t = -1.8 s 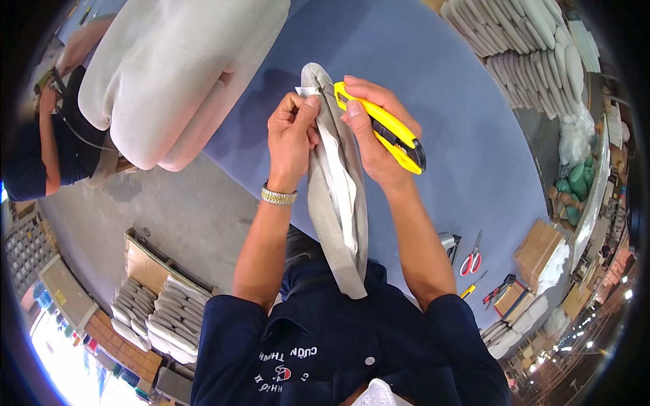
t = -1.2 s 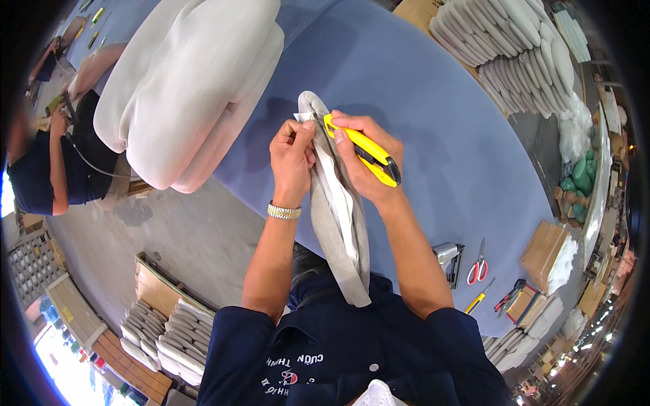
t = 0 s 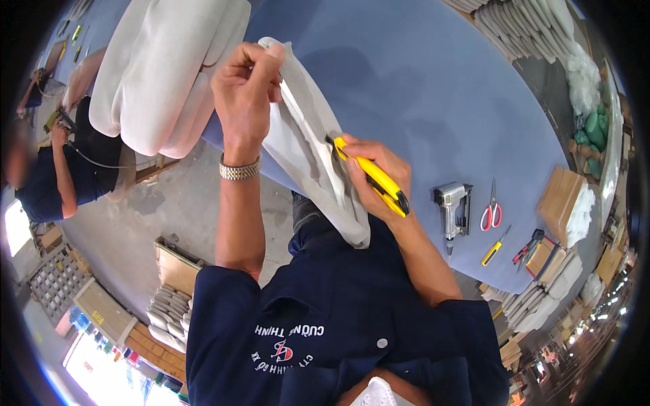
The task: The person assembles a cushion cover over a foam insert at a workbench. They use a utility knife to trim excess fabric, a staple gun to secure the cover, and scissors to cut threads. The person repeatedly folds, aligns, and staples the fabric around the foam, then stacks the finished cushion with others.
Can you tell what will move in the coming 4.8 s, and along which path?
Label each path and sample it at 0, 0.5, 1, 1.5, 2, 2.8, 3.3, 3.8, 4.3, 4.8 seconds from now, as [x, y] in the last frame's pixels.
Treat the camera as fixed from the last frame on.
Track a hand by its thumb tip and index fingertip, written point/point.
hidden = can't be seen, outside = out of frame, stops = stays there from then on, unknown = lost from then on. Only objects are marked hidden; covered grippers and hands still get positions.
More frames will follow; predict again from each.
yellow and black utility knife: [372, 177] [389, 203] [386, 194] [400, 229] [404, 238] [412, 238] [408, 251] [417, 244] [410, 250] [410, 255]
light grey fabric cushion: [313, 152] [317, 150] [312, 154] [325, 144] [321, 133] [330, 135] [322, 136] [335, 129] [328, 135] [327, 140]
white fabric strip: [303, 120] [336, 114] [356, 126] [345, 115] [389, 165] [381, 174] [372, 180] [395, 192] [369, 189] [369, 192]
left hand: [277, 48]/[273, 70] [328, 87]/[301, 98] [342, 128]/[326, 131] [336, 115]/[331, 129] [364, 174]/[344, 167] [360, 172]/[353, 174] [357, 179]/[353, 184] [384, 195]/[374, 191] [358, 185]/[357, 187] [356, 187]/[355, 191]
right hand: [349, 158]/[348, 149] [363, 181]/[364, 174] [360, 176]/[359, 166] [378, 204]/[379, 199] [381, 216]/[384, 210] [392, 216]/[393, 211] [389, 231]/[391, 227] [397, 221]/[398, 213] [390, 228]/[393, 224] [389, 235]/[393, 231]

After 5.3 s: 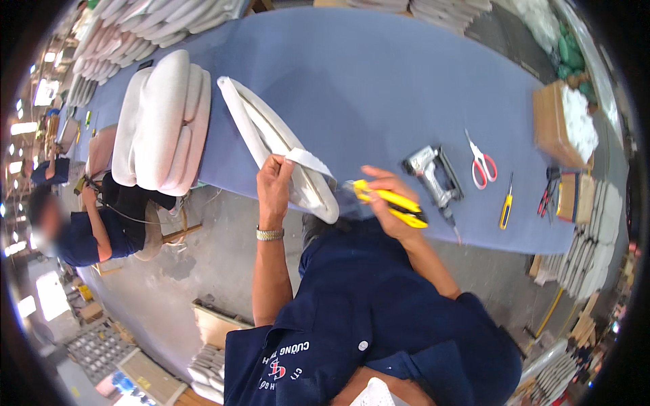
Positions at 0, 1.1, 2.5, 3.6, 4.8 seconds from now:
yellow and black utility knife: [390, 203] [461, 166] stops
light grey fabric cushion: [278, 147] [260, 177] [260, 177] [255, 180] [292, 135]
white fabric strip: [308, 160] [276, 196] hidden hidden hidden
left hand: [290, 159]/[292, 165] [266, 218]/[269, 220] [239, 296]/[242, 291] [254, 192]/[252, 189] [293, 153]/[263, 135]
right hand: [374, 194]/[374, 184] [306, 190]/[307, 180] [313, 260]/[320, 258] [306, 180]/[318, 165] [315, 130]/[306, 97]

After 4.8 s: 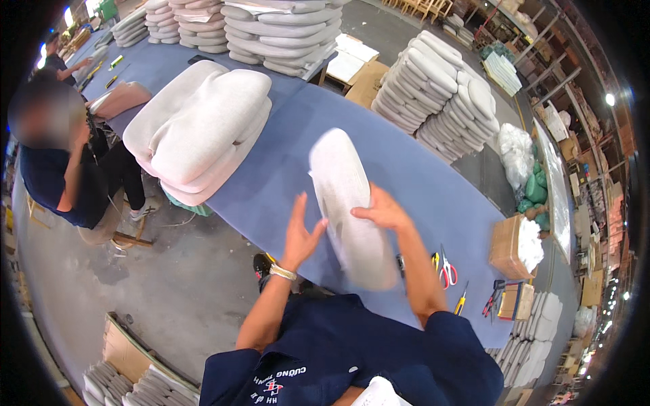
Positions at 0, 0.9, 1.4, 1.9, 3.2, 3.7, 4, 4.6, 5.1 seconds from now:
light grey fabric cushion: [350, 208] [355, 220] [345, 219] [352, 240] [173, 264] [132, 277] [135, 268] [92, 105] [171, 133]
left hand: [324, 222]/[302, 196] [329, 252]/[319, 224] [363, 230]/[355, 201] [297, 262]/[290, 259] [132, 286]/[153, 287] [122, 324]/[139, 317] [131, 318]/[141, 306] [48, 142]/[47, 127] [126, 131]/[125, 126]
right hand: [352, 211]/[351, 182] [401, 177]/[388, 182] [394, 175]/[386, 184] [420, 201]/[408, 201] [222, 248]/[231, 224] [145, 250]/[150, 223] [144, 246]/[149, 218] [208, 137]/[240, 114] [218, 151]/[233, 149]

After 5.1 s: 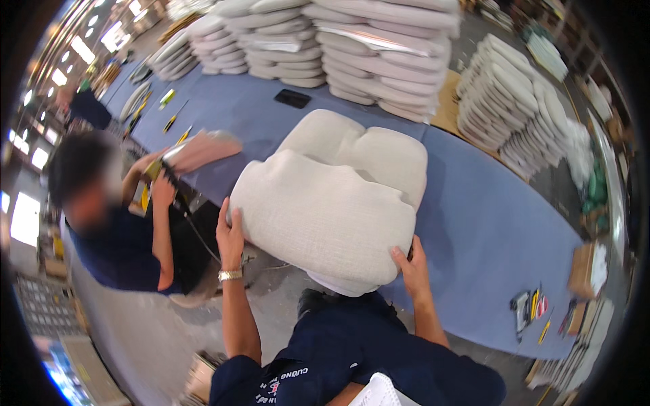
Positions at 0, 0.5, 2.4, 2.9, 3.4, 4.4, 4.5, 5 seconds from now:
light grey fabric cushion: [323, 220] [315, 209] stops
light grey fabric cushion: outside outside outside hidden hidden outside outside [268, 398]
left hand: [238, 209]/[230, 198] [332, 126]/[325, 110] [361, 136]/[358, 126] [301, 283]/[324, 272] [211, 313]/[226, 272] outside outside outside/[266, 392]
right hand: [394, 243]/[399, 232] [441, 132]/[442, 129] unknown

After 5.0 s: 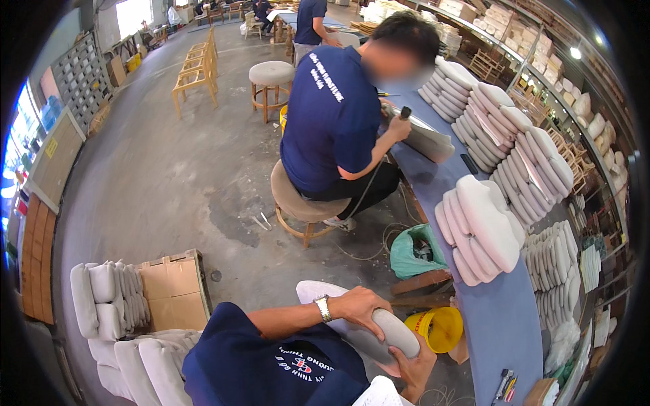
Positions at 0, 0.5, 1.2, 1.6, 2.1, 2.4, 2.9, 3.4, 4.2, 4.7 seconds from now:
light grey fabric cushion: [366, 327] [373, 370] outside [504, 389] [534, 335] [545, 328] [544, 311] [549, 310] [509, 311] [507, 321]
left hand: [382, 337]/[392, 313] [261, 323]/[252, 317] [373, 317]/[370, 312] [410, 353]/[406, 346] [534, 349]/[540, 330] [548, 332]/[549, 318] [556, 295]/[549, 291] [556, 305]/[556, 293] [515, 306]/[510, 289] [490, 324]/[490, 305]
right hand: [390, 350]/[412, 336] [383, 395]/[395, 402] outside outside [553, 337]/[549, 340] [561, 322]/[556, 326] [562, 287]/[552, 300] [563, 292]/[552, 297] [515, 323]/[505, 322] [530, 323]/[523, 320]

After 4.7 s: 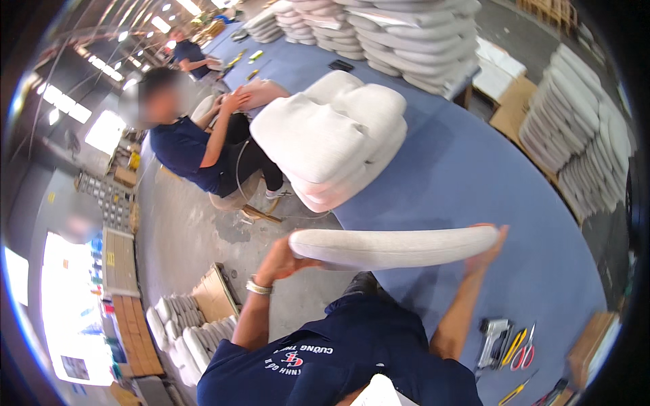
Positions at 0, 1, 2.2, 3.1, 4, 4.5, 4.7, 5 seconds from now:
light grey fabric cushion: [394, 248] [443, 225] [377, 230] [413, 228] [405, 221] [466, 224] [446, 226] [442, 221]
left hand: [318, 262]/[315, 235] [412, 203]/[409, 177] [343, 225]/[345, 195] [321, 259]/[347, 260] [430, 172]/[417, 132] [425, 256]/[436, 221] [424, 245]/[429, 215] [425, 244]/[427, 216]
right hand: [506, 230]/[482, 229] [466, 175]/[474, 182] [424, 200]/[392, 170] [492, 130]/[449, 152] [452, 132]/[434, 128] [525, 193]/[525, 180] [438, 318]/[439, 324] [405, 319]/[406, 327]

